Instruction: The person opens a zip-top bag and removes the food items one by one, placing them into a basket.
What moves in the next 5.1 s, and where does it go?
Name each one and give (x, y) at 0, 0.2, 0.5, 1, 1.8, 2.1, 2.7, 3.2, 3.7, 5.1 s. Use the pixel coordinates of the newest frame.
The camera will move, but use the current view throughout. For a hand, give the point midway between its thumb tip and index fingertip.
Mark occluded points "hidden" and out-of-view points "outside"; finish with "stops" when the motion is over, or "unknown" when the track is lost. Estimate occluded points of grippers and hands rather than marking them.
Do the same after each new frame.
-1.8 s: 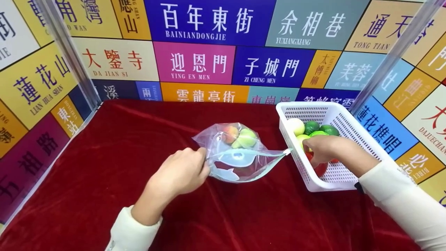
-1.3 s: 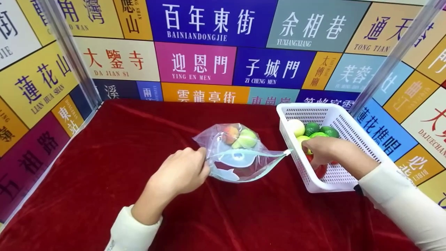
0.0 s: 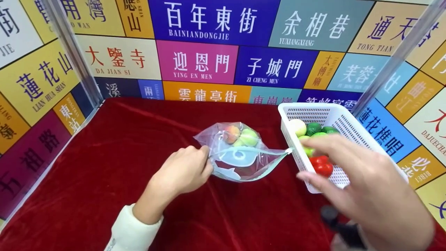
clear zip-top bag: (238, 152) (239, 152) (238, 151) (240, 147) (241, 147) (242, 147) (242, 148) (241, 145) (241, 139) (240, 150)
light green chayote: (246, 138) (246, 138) (246, 138) (246, 138) (249, 134) (242, 140) (236, 150) (232, 153) (237, 157) (284, 157)
left hand: (211, 160) (211, 160) (212, 159) (213, 159) (220, 164) (221, 165) (219, 165) (218, 164) (215, 161) (215, 161)
right hand: (302, 158) (294, 167) (275, 165) (231, 162) (240, 140) (249, 144) (242, 149) (238, 151) (240, 158) (284, 159)

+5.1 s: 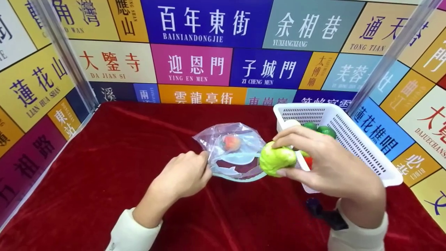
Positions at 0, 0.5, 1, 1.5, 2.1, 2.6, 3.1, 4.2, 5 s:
light green chayote: (277, 158) (304, 146) (329, 135) (337, 134) (333, 146) (329, 154) stops
right hand: (277, 160) (305, 147) (329, 133) (340, 130) (337, 141) (332, 150) (330, 151) (346, 124) (264, 168)

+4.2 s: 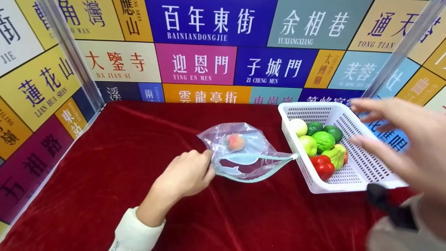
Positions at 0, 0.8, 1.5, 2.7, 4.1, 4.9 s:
clear zip-top bag: (242, 153) (241, 152) (240, 145) (242, 147) (242, 140) (239, 137)
orange-yellow fruit with red tip: (236, 143) (236, 143) (236, 143) (240, 138) (233, 158) (244, 164)
right hand: (353, 124) (269, 168) (229, 150) (241, 145) (239, 158) (240, 162)

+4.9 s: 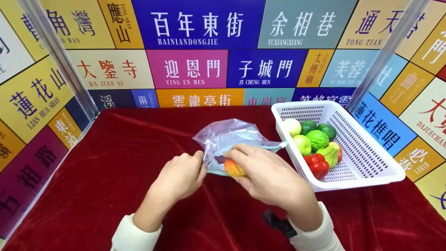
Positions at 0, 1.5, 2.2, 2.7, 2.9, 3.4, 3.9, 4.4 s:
clear zip-top bag: (232, 139) (235, 149) stops
orange-yellow fruit with red tip: (235, 167) (297, 119) (338, 129) (339, 160) (339, 166) (335, 171) (342, 176) (342, 176)
right hand: (234, 165) (298, 117) (336, 126) (340, 156) (338, 162) (332, 170) (335, 150) (302, 125)

